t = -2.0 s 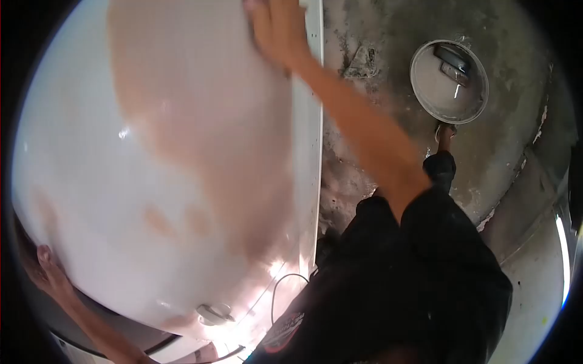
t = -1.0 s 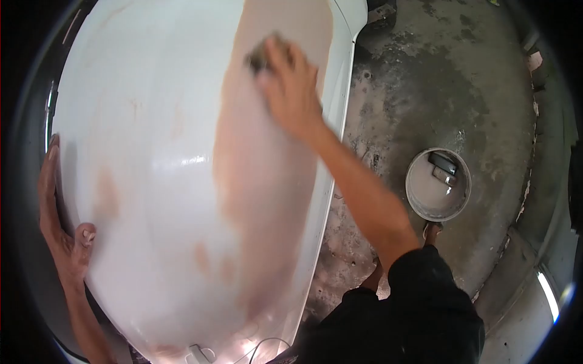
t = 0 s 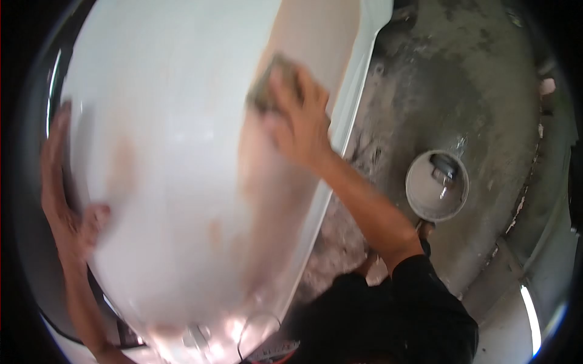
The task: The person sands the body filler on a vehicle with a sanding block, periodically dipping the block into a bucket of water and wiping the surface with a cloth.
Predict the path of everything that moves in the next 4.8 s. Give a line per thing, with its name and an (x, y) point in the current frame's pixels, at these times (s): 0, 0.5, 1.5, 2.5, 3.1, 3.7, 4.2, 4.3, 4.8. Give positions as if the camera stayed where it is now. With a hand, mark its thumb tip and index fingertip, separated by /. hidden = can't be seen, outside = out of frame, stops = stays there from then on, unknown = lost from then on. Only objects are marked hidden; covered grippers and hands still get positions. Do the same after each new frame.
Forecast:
sanding block wrapped in sandpaper: (275, 87) (269, 142) (274, 176) (321, 124) (310, 178) (305, 190) (303, 198) (322, 135) (303, 174)
left hand: (118, 217)/(73, 117) (116, 205)/(75, 106) (118, 211)/(74, 114) unknown
right hand: (262, 124)/(261, 86) (251, 171)/(240, 138) (265, 194)/(263, 164) (317, 128)/(332, 103) (298, 193)/(313, 166) (296, 195)/(309, 167) (292, 202)/(305, 175) (313, 142)/(329, 117) (285, 192)/(288, 164)

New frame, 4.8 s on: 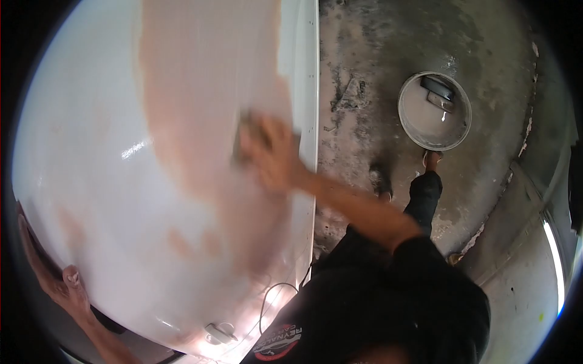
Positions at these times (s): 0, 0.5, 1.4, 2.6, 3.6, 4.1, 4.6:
sanding block wrapped in sandpaper: (259, 140) (237, 182) (192, 40) hidden (275, 151) (278, 169) (282, 178)
right hand: (246, 166)/(236, 135) (232, 204)/(210, 193) (187, 70)/(187, 19) unknown

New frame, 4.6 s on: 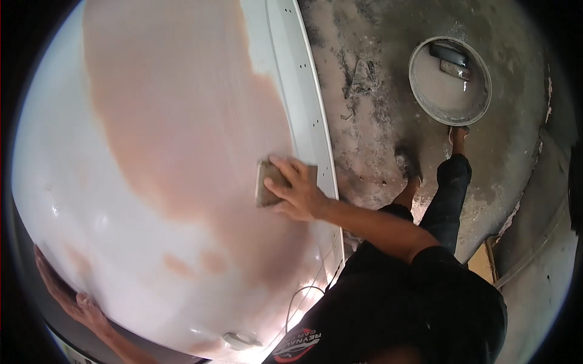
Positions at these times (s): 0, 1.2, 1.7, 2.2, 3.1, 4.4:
sanding block wrapped in sandpaper: (281, 184) (260, 82) (249, 124) (225, 200) (117, 98) hidden
left hand: (81, 299)/(39, 255) (72, 292)/(47, 262) (78, 280)/(37, 244) (90, 288)/(42, 257) (94, 296)/(43, 261) (129, 310)/(94, 286)
right hand: (269, 192)/(256, 170) (258, 119)/(256, 86) (247, 145)/(242, 118) (227, 217)/(197, 209) (115, 116)/(122, 76) (173, 115)/(155, 76)

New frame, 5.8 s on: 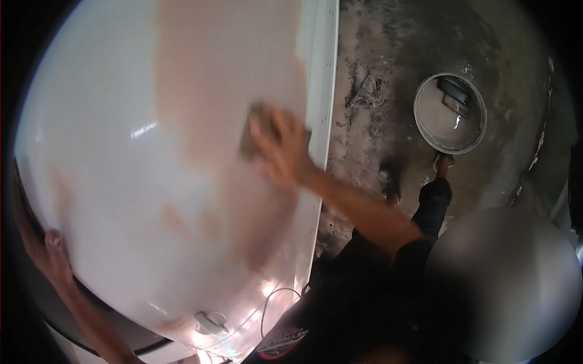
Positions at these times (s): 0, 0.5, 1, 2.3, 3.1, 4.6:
sanding block wrapped in sandpaper: (268, 133) (272, 145) (261, 156) hidden (229, 168) (272, 37)
right hand: (254, 155)/(250, 121) (255, 153)/(250, 121) (245, 154)/(232, 129) outside (215, 152)/(199, 115) (261, 75)/(268, 35)

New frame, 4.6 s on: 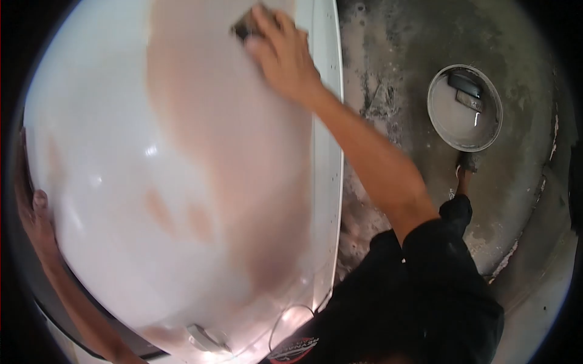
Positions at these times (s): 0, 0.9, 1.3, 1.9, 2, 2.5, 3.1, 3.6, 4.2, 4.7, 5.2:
sanding block wrapped in sandpaper: (261, 27) (264, 184) (215, 33) (220, 146) (232, 147) (235, 144) (360, 19) (485, 106) (488, 129) (504, 140) (487, 135)
right hand: (254, 65)/(257, 27) (254, 174)/(234, 148) (219, 63)/(216, 25) (218, 153)/(211, 110) (230, 161)/(213, 123) (226, 152)/(229, 102) outside/(354, 4) (486, 80)/(479, 85) (489, 103)/(479, 108) (508, 116)/(499, 120) (489, 111)/(481, 115)

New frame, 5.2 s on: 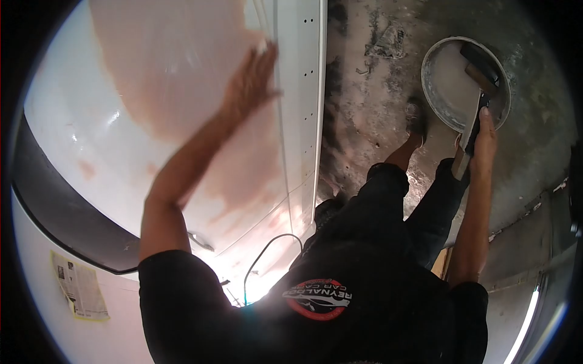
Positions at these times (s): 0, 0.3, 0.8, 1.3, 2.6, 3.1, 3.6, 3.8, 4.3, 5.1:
sanding block wrapped in sandpaper: (471, 133) (468, 126) hidden hidden hidden (466, 104) (479, 173) (496, 177) (507, 168) (520, 184)
blue cloth: hidden hidden hidden hidden hidden (481, 94) (452, 97) (453, 87) (473, 98) (476, 114)
small dark sandpaper sheet: hidden hidden hidden hidden hidden hidden hidden hidden (450, 72) (423, 79)
left hand: (284, 92)/(278, 48) (305, 159)/(307, 133) (463, 63)/(466, 63) (469, 75)/(468, 76) (399, 113)/(400, 118) (416, 104)/(416, 106) (447, 65)/(461, 75) (445, 49)/(460, 58) (465, 93)/(470, 91) (403, 74)/(407, 75)
right hand: (483, 111)/(474, 109) (476, 103)/(470, 101) (472, 81)/(477, 78) (467, 84)/(470, 84) (460, 97)/(460, 102) (464, 103)/(468, 102) (496, 165)/(466, 134) (524, 171)/(480, 136) (532, 164)/(505, 123) (544, 193)/(517, 144)

